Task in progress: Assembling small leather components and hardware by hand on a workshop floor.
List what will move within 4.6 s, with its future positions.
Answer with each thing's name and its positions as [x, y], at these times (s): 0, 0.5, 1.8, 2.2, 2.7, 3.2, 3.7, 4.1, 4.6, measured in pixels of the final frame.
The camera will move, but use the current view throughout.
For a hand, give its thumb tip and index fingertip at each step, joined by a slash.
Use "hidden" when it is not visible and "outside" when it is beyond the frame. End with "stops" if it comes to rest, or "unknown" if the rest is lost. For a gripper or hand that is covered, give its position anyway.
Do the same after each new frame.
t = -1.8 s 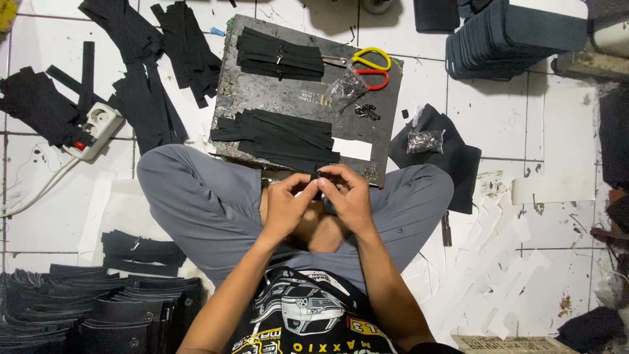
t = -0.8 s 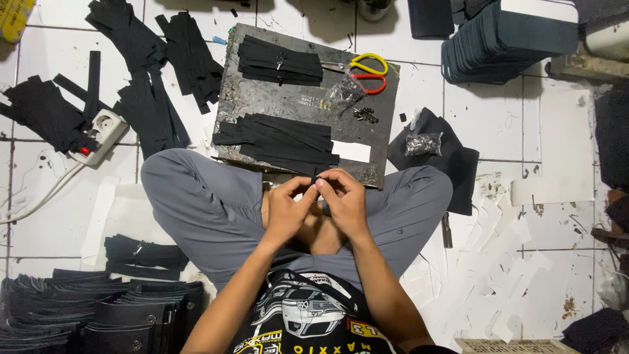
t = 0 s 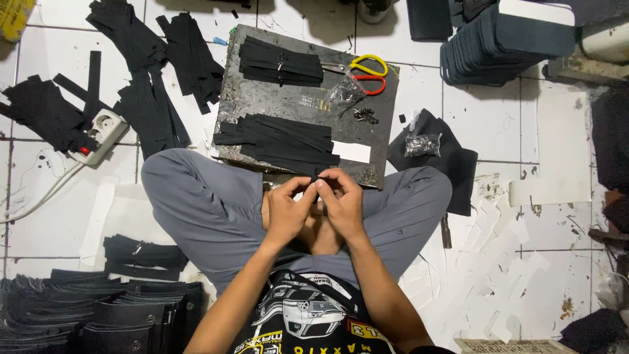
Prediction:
black zipper strip: [316, 183] [318, 181] [313, 185] [313, 184] [307, 177] [310, 185] [313, 187] [308, 183] [302, 172]
left hand: [315, 187]/[318, 184] [318, 187]/[319, 184] [300, 173]/[304, 171] [307, 181]/[306, 177] [292, 172]/[291, 167] [301, 181]/[300, 181] [308, 182]/[309, 185] [295, 178]/[298, 181] [275, 170]/[277, 175]
right hand: [316, 184]/[318, 180] [318, 184]/[319, 181] [320, 194]/[320, 174] [318, 192]/[318, 178] [317, 191]/[317, 187] [324, 194]/[320, 174] [313, 190]/[312, 184] [315, 190]/[314, 188] [339, 178]/[339, 165]

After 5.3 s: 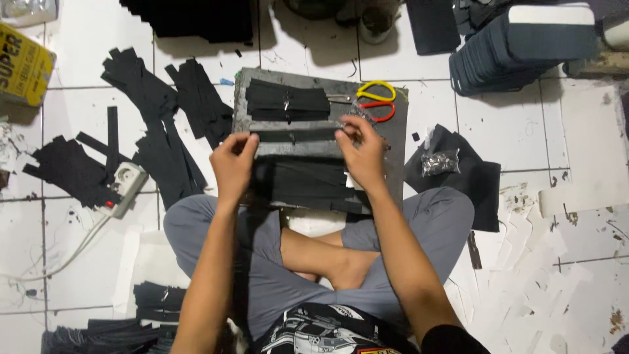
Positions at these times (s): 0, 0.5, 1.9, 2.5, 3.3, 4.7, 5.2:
black zipper strip: [294, 135] [288, 98] hidden hidden hidden hidden hidden
black zipper strip: hidden hidden [306, 216] [315, 231] [312, 237] [326, 205] [317, 199]
left hand: [257, 139]/[254, 138] [247, 170]/[243, 159] [303, 216]/[305, 215] [310, 222]/[311, 220] [312, 222]/[315, 222] [323, 196]/[325, 195] [315, 191]/[318, 190]
right hand: [337, 133]/[341, 120] [349, 165]/[349, 156] [316, 225]/[317, 215] [319, 224]/[317, 221] [319, 227]/[319, 222] [353, 153]/[356, 143] [340, 159]/[340, 155]

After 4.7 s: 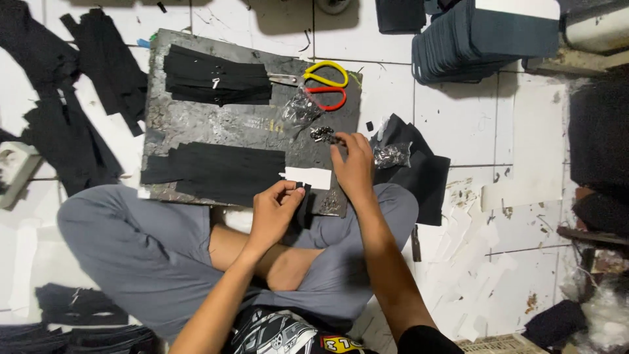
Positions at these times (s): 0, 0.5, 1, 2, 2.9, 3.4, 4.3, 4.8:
black zipper strip: [303, 204] [294, 198] [278, 204] [267, 223] [267, 229] [267, 230] [275, 231] [278, 237]
small metal zipper slider: hidden [324, 153] [316, 190] [289, 220] [281, 222] [282, 222] [282, 224] [278, 227]
left hand: [300, 194]/[302, 193] [292, 189]/[295, 188] [276, 196]/[278, 193] [270, 229]/[269, 223] [273, 229]/[269, 227] [272, 229]/[270, 229] stops
right hand: [333, 148]/[336, 137] [320, 155]/[320, 151] [321, 192]/[318, 184] [298, 215]/[298, 211] [289, 225]/[287, 218] [288, 225]/[287, 218] [287, 226]/[285, 220] [286, 228]/[281, 225]

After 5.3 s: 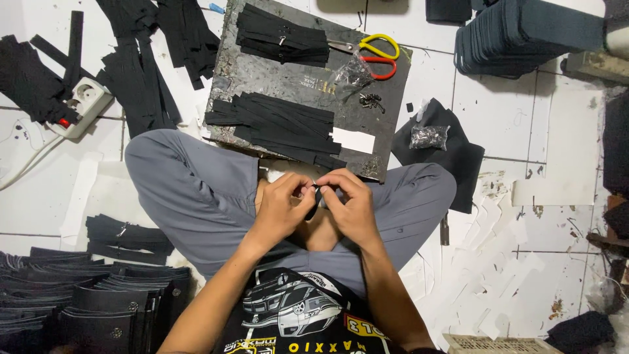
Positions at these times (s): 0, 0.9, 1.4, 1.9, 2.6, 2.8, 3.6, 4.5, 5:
black zipper strip: [313, 199] [317, 191] [322, 189] [318, 185] stops
left hand: [316, 189]/[311, 192] [320, 184]/[322, 183] [324, 189]/[325, 189] [321, 185]/[323, 183] [321, 190]/[326, 189] [320, 191]/[327, 189] [318, 185]/[323, 183] stops
right hand: [321, 187]/[316, 185] [327, 180]/[325, 172] [325, 181]/[323, 181] stops

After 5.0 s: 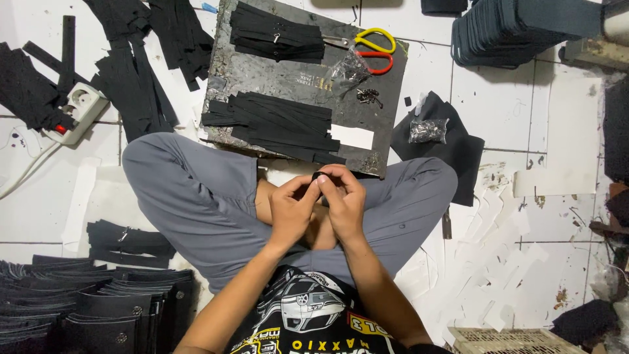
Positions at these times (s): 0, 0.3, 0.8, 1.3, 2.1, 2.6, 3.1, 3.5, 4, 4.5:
black zipper strip: [317, 180] [320, 179] [318, 179] [320, 183] [311, 177] [313, 176] [310, 173] [313, 168] [306, 178] [301, 174]
small metal zipper slider: hidden hidden hidden hidden [310, 179] [311, 173] [313, 176] [315, 166] [308, 178] hidden
left hand: [318, 182]/[322, 182] [319, 185]/[324, 183] [319, 185]/[324, 186] [311, 186]/[316, 179] [304, 173]/[305, 172] [302, 166]/[303, 169] [307, 171]/[307, 173] [308, 168]/[308, 171] [285, 158]/[288, 160] [299, 163]/[301, 175]

